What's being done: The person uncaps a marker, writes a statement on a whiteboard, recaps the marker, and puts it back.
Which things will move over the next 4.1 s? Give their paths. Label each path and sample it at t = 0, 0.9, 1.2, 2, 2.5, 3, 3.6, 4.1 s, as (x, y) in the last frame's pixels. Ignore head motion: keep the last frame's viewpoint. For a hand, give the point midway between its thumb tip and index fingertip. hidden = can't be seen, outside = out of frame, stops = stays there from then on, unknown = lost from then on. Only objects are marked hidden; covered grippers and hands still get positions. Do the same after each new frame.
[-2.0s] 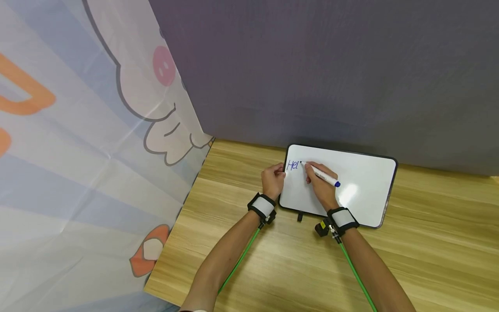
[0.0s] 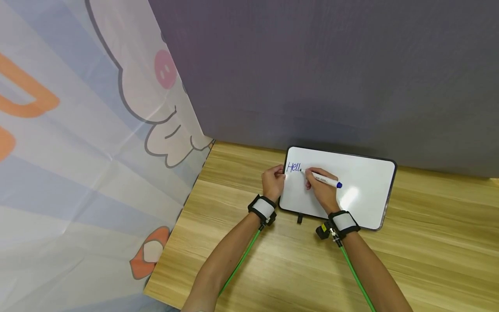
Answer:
white marker with blue end: (322, 179) (324, 178) (328, 178) (333, 179) stops
right hand: (308, 171) (311, 170) (315, 171) (319, 172) (319, 172) (321, 173) stops

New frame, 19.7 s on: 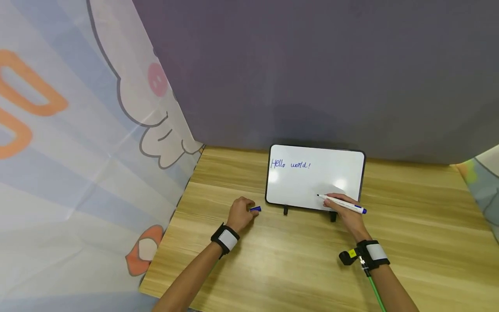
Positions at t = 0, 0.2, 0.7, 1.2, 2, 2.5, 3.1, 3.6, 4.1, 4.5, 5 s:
white marker with blue end: (342, 204) (342, 204) (342, 205) (340, 205) (334, 205) (331, 205) (327, 207) (322, 208) (318, 208) (315, 208) (313, 206)
blue marker cap: (256, 209) (256, 209) (256, 208) (257, 211) (276, 206) (283, 204) (287, 204) (293, 205) stops
left hand: (256, 212) (256, 212) (257, 213) (259, 215) (278, 210) (285, 208) (290, 207) stops
right hand: (330, 201) (331, 202) (331, 202) (329, 202) (322, 205) (318, 205) (314, 207) (310, 209) (306, 209) stops

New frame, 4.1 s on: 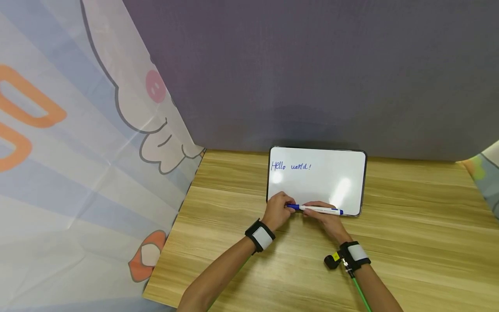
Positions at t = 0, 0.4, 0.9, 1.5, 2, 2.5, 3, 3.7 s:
white marker with blue end: (319, 210) (317, 209) (313, 207) (314, 206) (314, 205) (308, 209) (310, 219) (344, 240)
blue marker cap: (294, 207) (295, 208) (292, 206) (295, 205) (295, 205) (290, 207) (292, 217) (324, 238)
left hand: (296, 210) (298, 211) (295, 210) (297, 208) (296, 205) (291, 208) (295, 221) (273, 214)
right hand: (307, 211) (306, 211) (305, 209) (314, 205) (313, 205) (317, 209) (311, 222) (345, 244)

